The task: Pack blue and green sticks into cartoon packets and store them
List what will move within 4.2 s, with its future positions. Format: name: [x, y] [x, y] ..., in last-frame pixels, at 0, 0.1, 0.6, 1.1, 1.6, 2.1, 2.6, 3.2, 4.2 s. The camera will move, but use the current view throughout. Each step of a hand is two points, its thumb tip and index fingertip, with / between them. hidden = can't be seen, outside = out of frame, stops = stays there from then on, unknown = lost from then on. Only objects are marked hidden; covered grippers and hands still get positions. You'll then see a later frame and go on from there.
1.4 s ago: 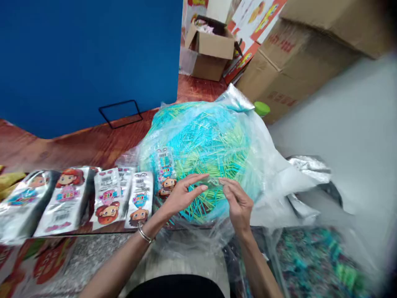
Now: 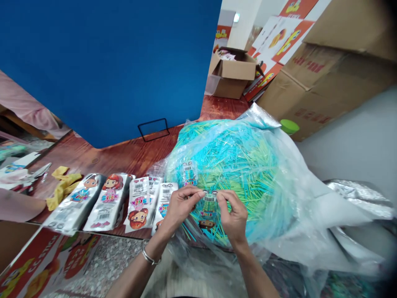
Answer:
cartoon stick packet: [208, 210] [206, 207] [187, 188] [193, 185] stops
cartoon stick packet: [165, 203] [165, 203] [165, 203] [170, 208] [168, 209] [167, 209] [174, 204] [204, 217] [227, 232]
left hand: [204, 193]/[205, 195] [201, 190]/[203, 193] [162, 198]/[157, 192] [175, 203]/[161, 190] [163, 194]/[162, 196] [157, 193]/[156, 192] [159, 191]/[156, 191] [196, 202]/[193, 205] [234, 222]/[233, 226]
right hand: [220, 196]/[214, 197] [213, 196]/[209, 193] [189, 176]/[194, 165] [229, 197]/[226, 189] [237, 215]/[234, 209] [232, 203]/[228, 195] [231, 202]/[226, 199] [237, 202]/[232, 202] [226, 218]/[219, 213]

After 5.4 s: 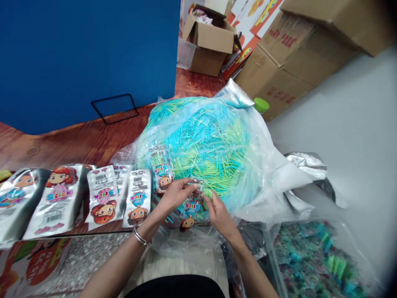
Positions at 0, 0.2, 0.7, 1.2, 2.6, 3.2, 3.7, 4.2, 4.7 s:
cartoon stick packet: [192, 206] [187, 207] [191, 202] [189, 208] [192, 205] [192, 213] [192, 213] [194, 208] [202, 207]
bunch of green sticks: [208, 194] [205, 197] [220, 175] [210, 176] [218, 181] [209, 178] [211, 179] [222, 174] [213, 189]
left hand: [199, 186]/[199, 190] [197, 186]/[195, 194] [203, 196]/[200, 191] [204, 193]/[199, 190] [204, 200]/[200, 190] [209, 205]/[203, 197] [210, 204]/[204, 197] [206, 193]/[198, 193] [204, 189]/[205, 195]
right hand: [205, 197]/[201, 198] [204, 200]/[198, 202] [219, 169]/[214, 172] [209, 170]/[207, 171] [214, 173]/[211, 177] [207, 169]/[206, 170] [206, 170]/[205, 172] [223, 166]/[222, 168] [211, 195]/[205, 191]

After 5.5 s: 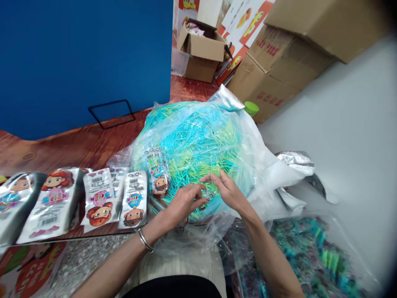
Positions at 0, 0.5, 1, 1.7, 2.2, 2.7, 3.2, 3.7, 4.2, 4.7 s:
cartoon stick packet: [197, 203] [194, 207] [190, 206] [193, 200] [194, 199] [191, 201] [138, 198] [138, 176] [148, 170] [148, 170]
cartoon stick packet: [134, 200] [134, 200] [134, 200] [134, 200] [134, 200] [134, 200] [134, 200] [138, 201] [133, 200] [121, 186]
bunch of green sticks: [213, 181] [216, 179] [217, 180] [219, 178] [215, 177] [202, 186] [163, 181] [152, 162] stops
left hand: [208, 202]/[206, 192] [207, 194]/[202, 193] [204, 195]/[203, 197] [203, 191]/[205, 188] [203, 180]/[209, 184] [198, 183]/[206, 189] [148, 175]/[155, 167] [142, 189]/[127, 182] [123, 182]/[125, 182] [103, 180]/[107, 178]
right hand: [211, 174]/[207, 179] [216, 177]/[209, 178] [218, 176]/[212, 177] [217, 175]/[211, 175] [214, 184]/[216, 165] [202, 193]/[195, 186] [163, 188]/[164, 186] [152, 166]/[160, 153] [202, 186]/[197, 181] [208, 172]/[204, 167]

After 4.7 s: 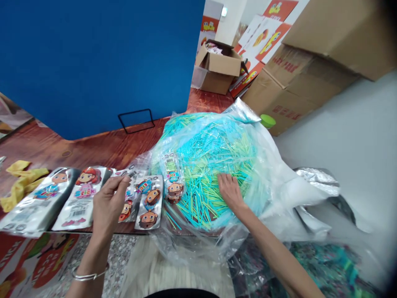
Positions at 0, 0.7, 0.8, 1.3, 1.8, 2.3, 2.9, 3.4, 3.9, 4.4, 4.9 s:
cartoon stick packet: [143, 186] [174, 199] [177, 201] [198, 207] [207, 223] [196, 204] [196, 204] [201, 212] [203, 216] [206, 215] [208, 210]
bunch of green sticks: hidden [227, 174] [232, 175] [214, 194] [221, 188] [227, 183] [230, 186] [221, 198] [245, 193] [232, 191] [238, 193]
left hand: [130, 180]/[132, 178] [165, 187]/[167, 185] [168, 187]/[169, 185] [202, 191]/[203, 196] [215, 208]/[217, 215] [196, 187]/[196, 192] [196, 188]/[196, 191] [204, 192]/[203, 193] [214, 206]/[211, 199] [220, 211]/[218, 199] [218, 203]/[215, 191]
right hand: [223, 182]/[218, 176] [224, 182]/[219, 180] [226, 183]/[221, 182] [212, 197]/[207, 199] [209, 209]/[203, 208] [226, 186]/[223, 186] [227, 184]/[224, 190] [218, 194]/[215, 195] [244, 187]/[237, 188] [231, 181]/[226, 183] [244, 188]/[235, 188]

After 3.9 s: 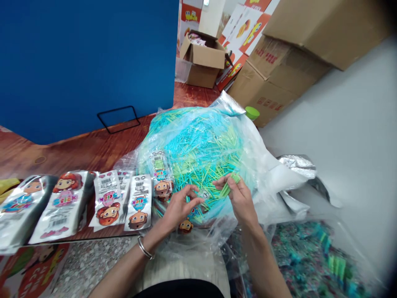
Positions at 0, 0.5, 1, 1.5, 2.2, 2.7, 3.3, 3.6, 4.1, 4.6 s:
cartoon stick packet: [193, 210] [195, 210] [197, 204] [198, 205] [193, 201] [180, 208] [153, 180] [157, 178] [159, 173] [159, 173]
bunch of green sticks: [230, 184] [217, 183] [223, 185] [216, 184] [201, 193] [179, 182] [155, 171] [155, 167] stops
left hand: [203, 199]/[200, 193] [208, 204]/[206, 192] [206, 196]/[202, 185] [204, 195]/[208, 194] [197, 187]/[203, 188] [181, 195]/[189, 193] [133, 190]/[136, 183] [143, 198]/[131, 194] [144, 189]/[131, 189] [131, 188]/[132, 189]
right hand: [229, 178]/[223, 180] [216, 174]/[212, 176] [229, 179]/[221, 180] [213, 182]/[205, 179] [210, 197]/[201, 187] [186, 199]/[186, 196] [157, 176]/[161, 181] [157, 165]/[160, 157] [199, 190]/[198, 182] [211, 193]/[207, 189]

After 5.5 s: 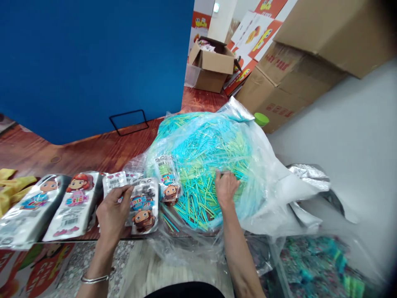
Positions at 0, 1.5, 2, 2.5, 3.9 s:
cartoon stick packet: [141, 204] [148, 207] [173, 215] [209, 226] [197, 207]
bunch of blue sticks: [223, 173] [221, 178] [220, 194] hidden [217, 211]
left hand: [132, 189]/[132, 187] [138, 193]/[137, 192] [171, 194]/[171, 196] [217, 224]/[219, 228] [201, 192]/[199, 194]
right hand: [219, 171]/[222, 174] [218, 185]/[214, 181] [219, 189]/[214, 190] [209, 220]/[203, 211] [215, 213]/[209, 209]

